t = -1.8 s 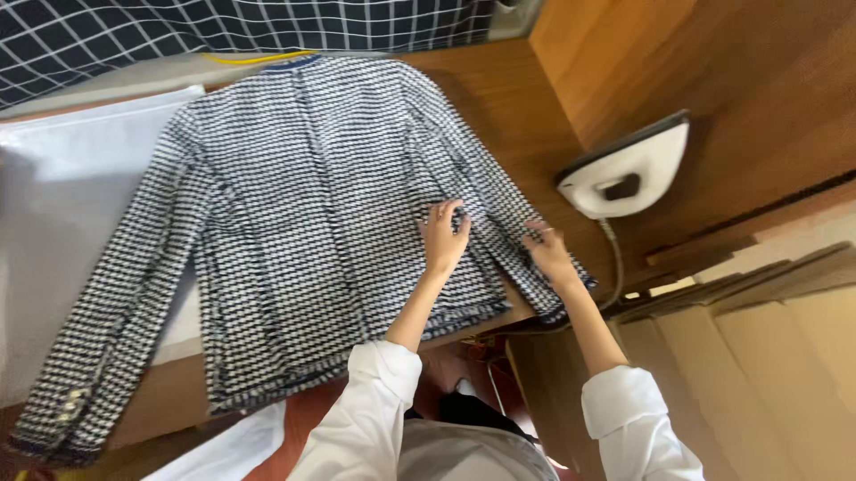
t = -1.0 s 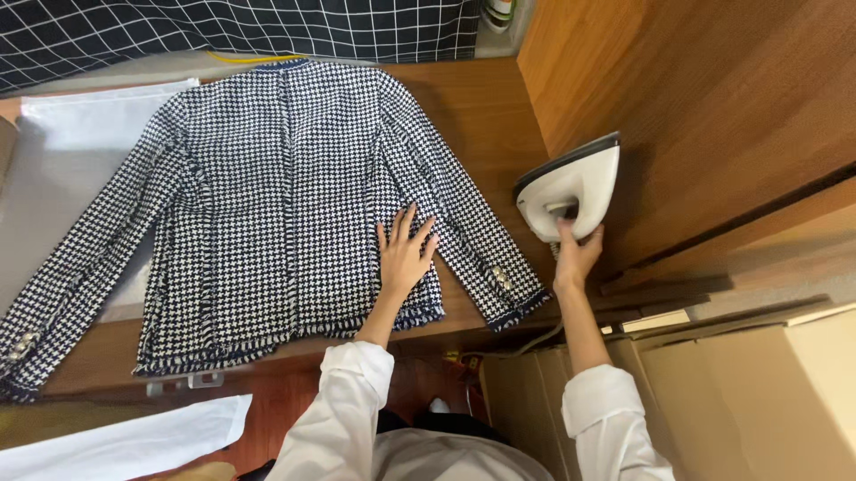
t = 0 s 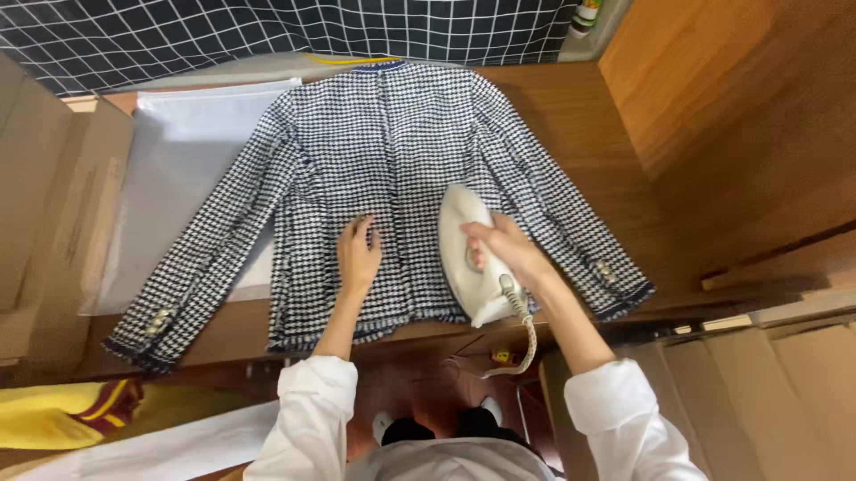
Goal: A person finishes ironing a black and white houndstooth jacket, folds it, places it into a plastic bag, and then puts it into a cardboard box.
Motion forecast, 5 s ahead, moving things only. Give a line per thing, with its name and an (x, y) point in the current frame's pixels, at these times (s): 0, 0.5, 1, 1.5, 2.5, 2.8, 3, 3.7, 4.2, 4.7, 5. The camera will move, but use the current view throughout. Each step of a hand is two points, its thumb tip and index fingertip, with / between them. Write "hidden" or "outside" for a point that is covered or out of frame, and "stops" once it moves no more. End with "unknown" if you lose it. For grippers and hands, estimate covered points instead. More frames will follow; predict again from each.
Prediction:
white corded clothes iron: (475, 257) (417, 293) (404, 253) (411, 263) (473, 250) (499, 256) (499, 268) (465, 291) (522, 285) (563, 284) (545, 284)
left hand: (374, 231)/(372, 218) (384, 251)/(378, 233) (384, 251)/(381, 235) (385, 253)/(382, 237) (383, 238)/(376, 230) (385, 240)/(376, 230) (386, 243)/(379, 234) (399, 246)/(387, 229) (398, 247)/(386, 227) (398, 247)/(386, 228) (399, 240)/(387, 223)
right hand: (461, 232)/(463, 230) (406, 273)/(412, 274) (391, 228)/(400, 228) (393, 240)/(406, 241) (458, 225)/(467, 227) (489, 227)/(502, 230) (476, 230)/(500, 230) (449, 263)/(449, 229) (511, 255)/(516, 228) (547, 256)/(553, 228) (526, 250)/(534, 219)

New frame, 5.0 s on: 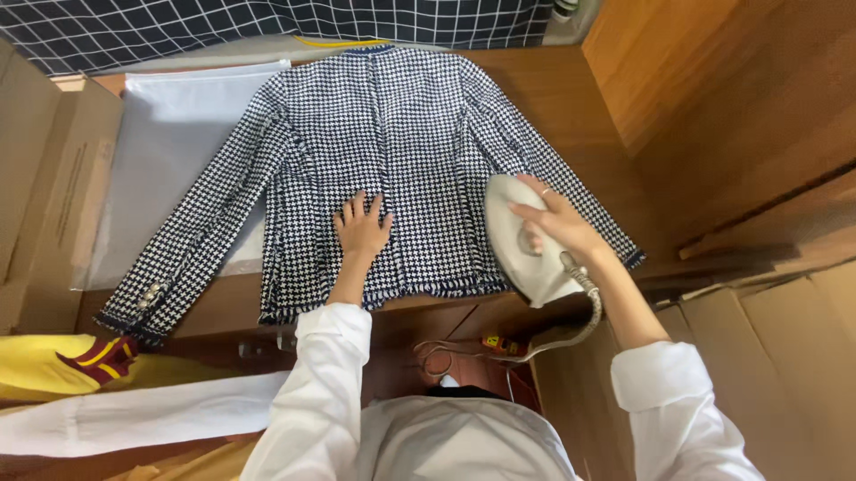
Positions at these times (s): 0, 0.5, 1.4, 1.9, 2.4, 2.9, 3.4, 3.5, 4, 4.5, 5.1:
white corded clothes iron: (528, 240) (460, 223) (399, 141) (408, 149) (395, 110) (391, 92) (388, 82) (393, 92) (400, 75) (449, 80) (392, 106)
left hand: (391, 213)/(379, 197) (392, 210)/(379, 196) (368, 163)/(375, 166) (377, 127)/(367, 112) (372, 128)/(367, 112) (372, 129)/(367, 113) (367, 123)/(359, 106) (365, 117)/(355, 99) (361, 103)/(351, 87) (362, 103)/(352, 91) (353, 105)/(352, 91)
right hand: (510, 209)/(519, 182) (440, 197)/(443, 171) (382, 109)/(395, 90) (390, 115)/(403, 99) (379, 80)/(389, 66) (370, 65)/(381, 49) (367, 54)/(383, 37) (376, 63)/(387, 47) (379, 48)/(389, 30) (431, 51)/(446, 36) (373, 78)/(380, 63)

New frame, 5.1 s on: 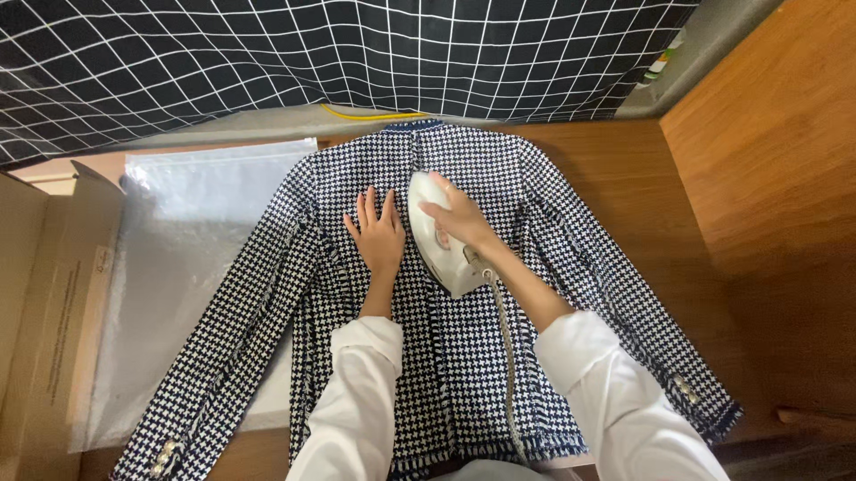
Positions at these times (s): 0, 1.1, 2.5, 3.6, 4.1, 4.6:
white corded clothes iron: (445, 235) (474, 303) (604, 305) (600, 356) (547, 326) (528, 387)
left hand: (392, 209)/(391, 191) (413, 243)/(408, 232) (512, 267)/(498, 246) (495, 261)/(496, 246) (439, 295)/(441, 278) (428, 292)/(438, 277)
right hand: (425, 206)/(431, 178) (444, 282)/(446, 241) (597, 284)/(593, 248) (585, 346)/(570, 301) (534, 298)/(536, 261) (511, 383)/(492, 334)

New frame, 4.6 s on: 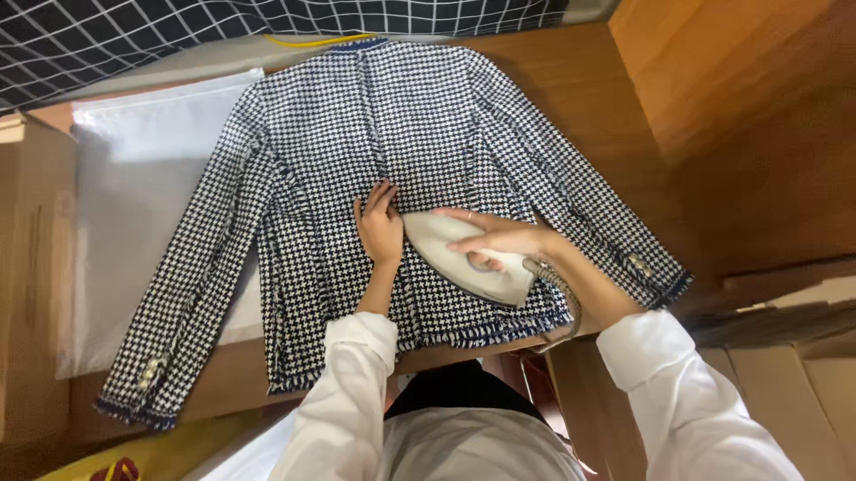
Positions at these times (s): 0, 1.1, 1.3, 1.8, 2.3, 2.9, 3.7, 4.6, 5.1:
white corded clothes iron: (471, 257) (514, 286) (520, 274) (567, 214) (547, 159) (521, 106) (554, 146) (576, 190) (633, 233)
left hand: (386, 203)/(395, 188) (431, 206)/(421, 188) (452, 214)/(436, 193) (478, 175)/(469, 160) (483, 140)/(475, 121) (481, 132)/(477, 111) (486, 130)/(475, 112) (534, 182)/(529, 164) (536, 186)/(523, 164)
right hand: (452, 250)/(438, 217) (507, 257)/(518, 223) (509, 245)/(522, 213) (556, 184)/(563, 148) (533, 125)/(529, 105) (508, 72)/(506, 55) (548, 110)/(551, 90) (571, 149)/(579, 132) (625, 193)/(630, 170)

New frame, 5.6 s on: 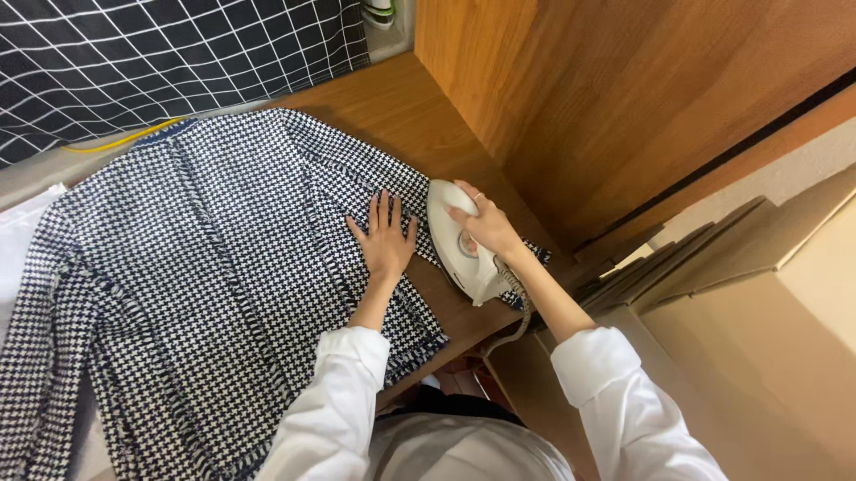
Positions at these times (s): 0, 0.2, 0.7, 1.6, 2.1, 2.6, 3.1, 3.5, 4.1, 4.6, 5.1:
white corded clothes iron: (465, 242) (470, 250) (500, 293) (518, 334) (566, 350) (548, 310) (516, 313) (399, 330) (241, 409) (141, 478) outside
left hand: (413, 216)/(396, 198) (414, 217)/(396, 196) (415, 218)/(397, 199) (454, 256)/(453, 235) (466, 258)/(452, 232) (473, 270)/(451, 235) (454, 231)/(454, 237) (403, 313)/(386, 295) (256, 379)/(259, 378) (168, 450)/(175, 451) outside/(106, 480)
right hand: (448, 213)/(455, 188) (452, 223)/(460, 197) (491, 268)/(500, 239) (501, 313)/(502, 277) (547, 319)/(547, 284) (535, 272)/(541, 248) (515, 261)/(510, 265) (389, 273)/(364, 287) (256, 336)/(245, 331) (251, 364)/(244, 341) (259, 358)/(255, 332)

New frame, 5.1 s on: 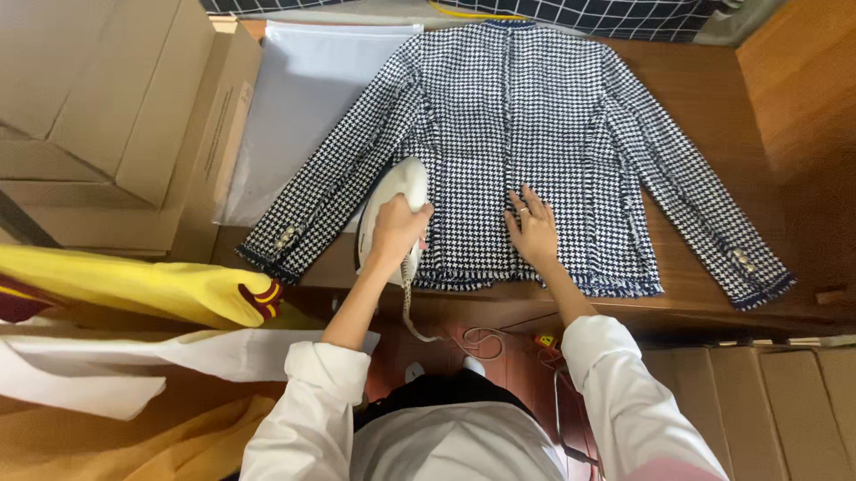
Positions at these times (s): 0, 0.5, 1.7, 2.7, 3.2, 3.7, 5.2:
white corded clothes iron: (395, 220) (491, 197) (428, 161) (452, 116) (486, 105) (485, 85) (492, 47)
left hand: (430, 211)/(418, 216) (515, 180)/(509, 189) (463, 136)/(452, 153) (470, 90)/(459, 108) (507, 83)/(494, 100) (506, 65)/(496, 88) (512, 26)/(504, 47)
right hand: (507, 213)/(512, 193) (528, 191)/(524, 178) (527, 154)/(520, 151) (517, 133)/(516, 119) (517, 103)/(509, 91) (515, 104)/(512, 90) (513, 89)/(514, 69)

